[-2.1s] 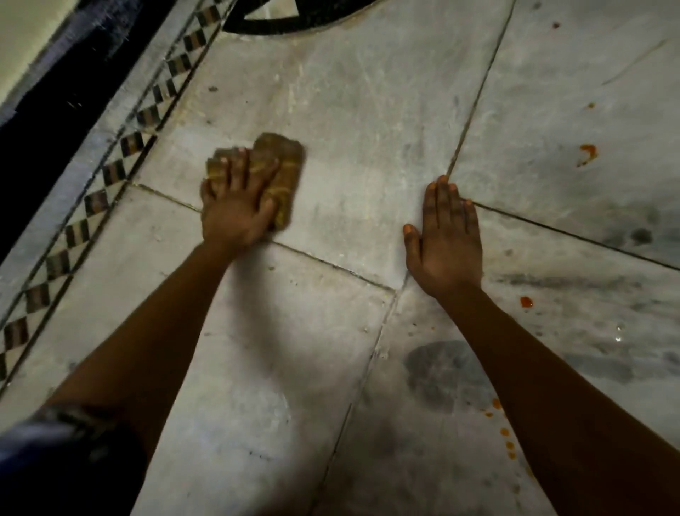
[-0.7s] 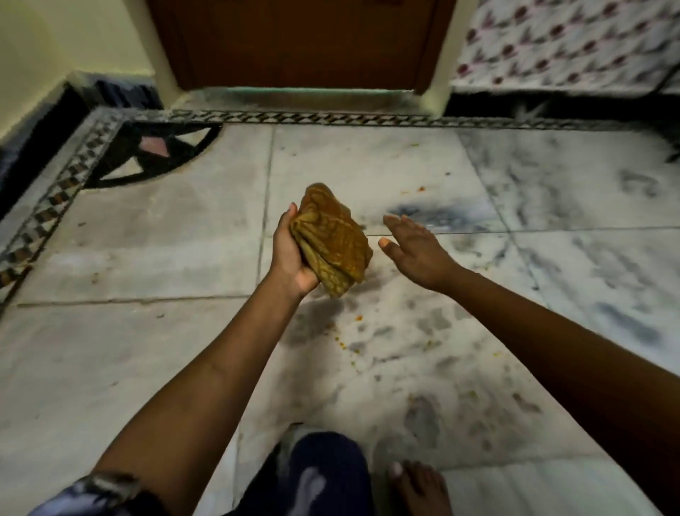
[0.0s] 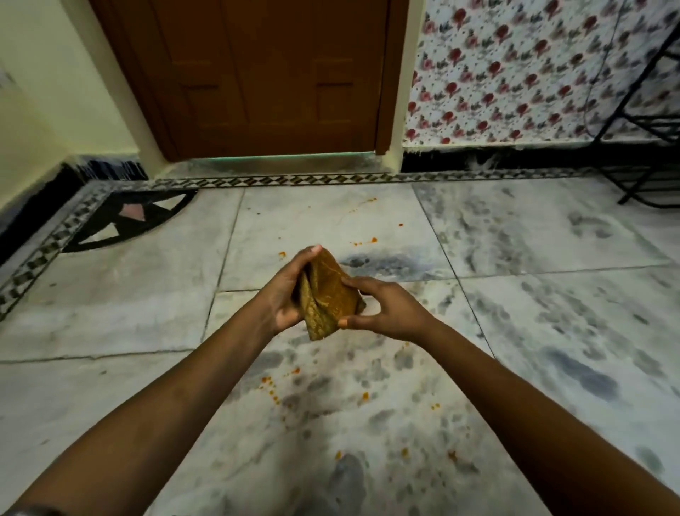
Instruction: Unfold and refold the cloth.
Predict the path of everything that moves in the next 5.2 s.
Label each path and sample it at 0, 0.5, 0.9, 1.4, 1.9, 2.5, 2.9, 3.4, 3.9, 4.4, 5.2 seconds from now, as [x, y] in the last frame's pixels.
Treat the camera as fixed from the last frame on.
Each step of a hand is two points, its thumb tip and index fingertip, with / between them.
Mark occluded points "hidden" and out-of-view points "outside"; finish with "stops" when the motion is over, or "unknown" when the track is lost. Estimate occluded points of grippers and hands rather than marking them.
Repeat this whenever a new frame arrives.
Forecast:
mustard yellow patterned cloth: [327, 293] [305, 261] [303, 301] [330, 287] [292, 285] [306, 211] [309, 278] [305, 282] [300, 247] [288, 254] [263, 275]
left hand: [321, 247]/[335, 259] [300, 240]/[308, 246] [272, 305]/[273, 300] [289, 256]/[292, 263] [301, 254]/[295, 244] [258, 192]/[273, 182] [259, 259]/[268, 254] [309, 246]/[305, 257] [280, 246]/[291, 246] [284, 251]/[289, 255] [263, 272]/[265, 273]
right hand: [338, 321]/[340, 274] [322, 261]/[322, 268] [332, 240]/[329, 247] [323, 227]/[327, 247] [326, 230]/[316, 236] [372, 216]/[327, 233] [349, 251]/[353, 249] [321, 226]/[314, 241] [326, 245]/[327, 237] [325, 266]/[329, 255] [293, 303]/[294, 294]

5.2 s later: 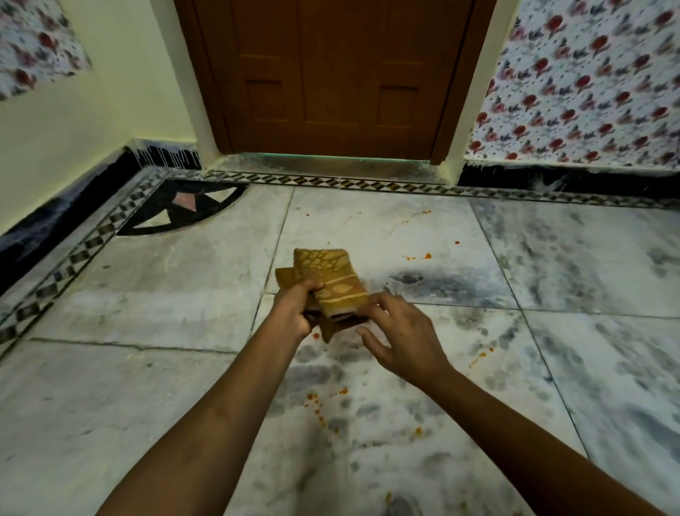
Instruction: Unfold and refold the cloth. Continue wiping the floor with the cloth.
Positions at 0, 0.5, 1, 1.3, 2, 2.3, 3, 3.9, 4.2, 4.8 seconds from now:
mustard yellow patterned cloth: [327, 289] [313, 286] [312, 231] [316, 246] [308, 222] [337, 234] [332, 227] [351, 236] [329, 226] [327, 249]
left hand: [326, 286]/[326, 286] [316, 277]/[311, 264] [324, 229]/[311, 220] [324, 251]/[317, 237] [318, 226]/[308, 214] [347, 241]/[344, 227] [338, 230]/[332, 218] [358, 241]/[358, 228] [341, 230]/[336, 218] [339, 254]/[335, 241]
right hand: [362, 327]/[361, 315] [396, 292]/[401, 272] [368, 270]/[379, 254] stops

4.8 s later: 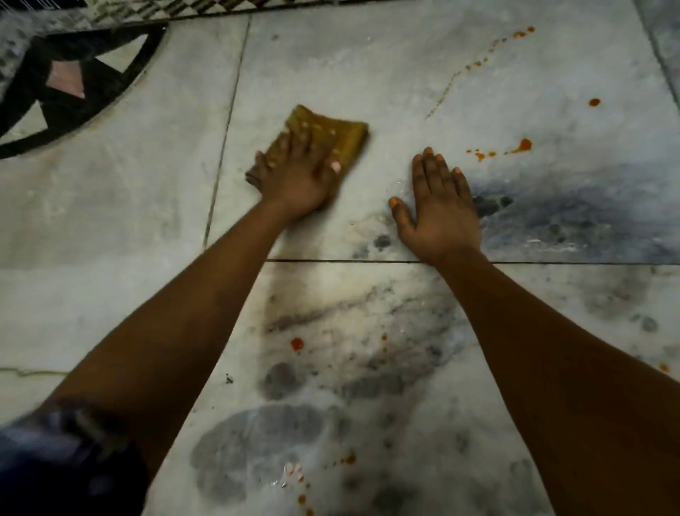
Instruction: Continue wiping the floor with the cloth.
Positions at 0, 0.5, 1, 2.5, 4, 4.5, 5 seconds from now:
mustard yellow patterned cloth: [314, 153] [310, 150] [333, 156] [460, 69] [516, 32] [516, 32] [523, 63]
left hand: [337, 163]/[329, 133] [338, 162]/[329, 130] [359, 166]/[346, 133] [482, 80]/[477, 52] [547, 33]/[537, 13] [553, 32]/[536, 9] [559, 71]/[553, 44]
right hand: [395, 199]/[420, 155] [396, 200]/[422, 155] [400, 195]/[424, 154] [550, 166]/[589, 127] [552, 164]/[587, 129] [555, 163]/[589, 125] [549, 169]/[588, 127]

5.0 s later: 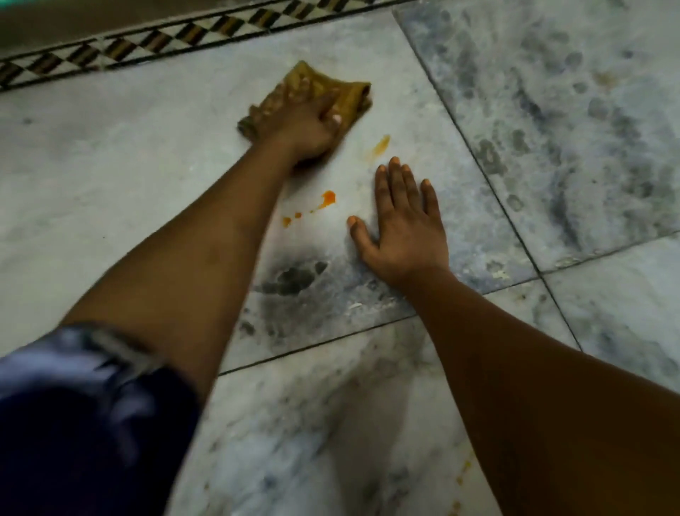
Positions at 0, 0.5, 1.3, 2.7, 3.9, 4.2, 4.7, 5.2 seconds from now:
mustard yellow patterned cloth: [310, 110] [333, 110] [307, 224] [235, 244] outside outside outside [109, 495]
left hand: [343, 114]/[335, 86] [358, 115]/[348, 88] [326, 234]/[330, 193] [258, 265]/[244, 213] outside unknown
right hand: [356, 220]/[384, 166] [390, 226]/[437, 182] [388, 226]/[438, 182] [390, 229]/[438, 181] [290, 465]/[324, 355] outside outside/[273, 496] outside/[281, 500]

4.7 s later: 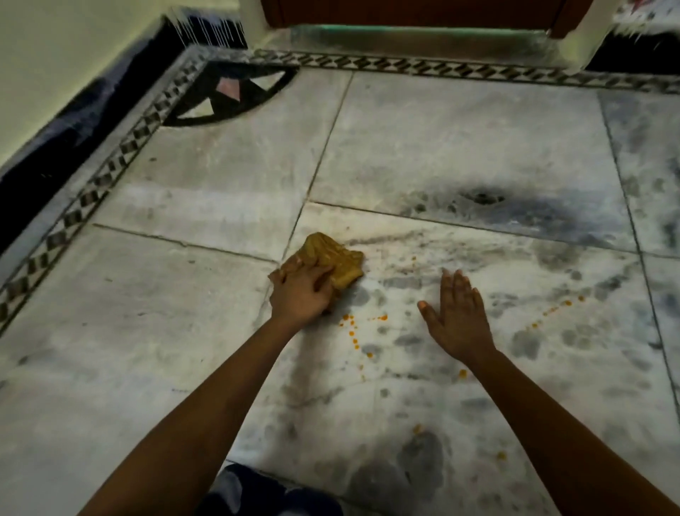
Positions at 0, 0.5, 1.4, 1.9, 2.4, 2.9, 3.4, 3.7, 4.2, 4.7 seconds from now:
mustard yellow patterned cloth: [323, 269] [371, 240] [329, 273] [374, 298] [397, 287] [320, 225] [320, 240] [362, 342] [355, 292] [335, 264]
left hand: [334, 280]/[332, 265] [393, 250]/[382, 216] [343, 280]/[339, 247] [389, 315]/[393, 286] [417, 303]/[422, 276] [334, 223]/[319, 201] [335, 247]/[329, 219] [375, 367]/[378, 328] [376, 305]/[370, 272] [348, 269]/[341, 242]
right hand: [418, 300]/[448, 270] [421, 310]/[449, 276] [420, 313]/[448, 274] [431, 319]/[456, 284] [430, 317]/[454, 285] [434, 322]/[454, 283] [430, 329]/[455, 289] [425, 354]/[447, 314] stops

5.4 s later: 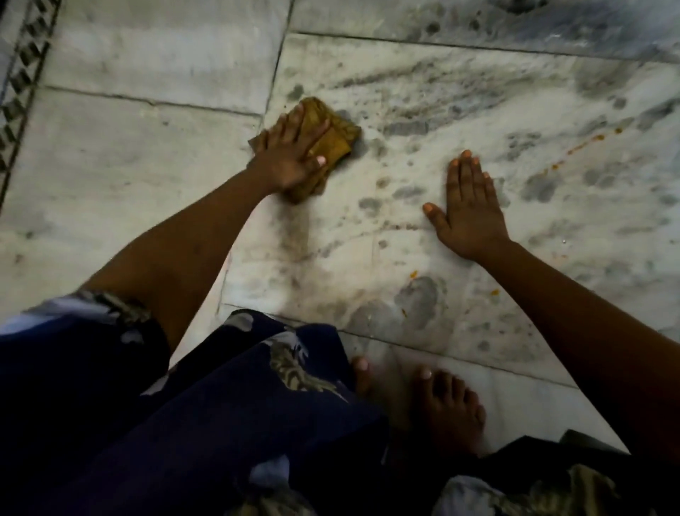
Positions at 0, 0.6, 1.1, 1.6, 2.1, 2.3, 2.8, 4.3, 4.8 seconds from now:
mustard yellow patterned cloth: [310, 147] [316, 217] [393, 273] [418, 305] [416, 261] [402, 288] [439, 278] [468, 190] [488, 243]
left hand: [322, 156]/[321, 119] [332, 231]/[337, 197] [406, 301]/[423, 276] [430, 337]/[451, 307] [438, 291]/[445, 255] [409, 312]/[430, 280] [450, 312]/[464, 279] [480, 208]/[481, 170] [496, 266]/[506, 237]
right hand: [426, 206]/[456, 160] [428, 202]/[459, 160] [522, 239]/[564, 203] [574, 265]/[625, 235] [576, 266]/[618, 239] [574, 266]/[617, 238] [604, 288]/[641, 262] [614, 247]/[649, 220] [607, 247]/[647, 220]

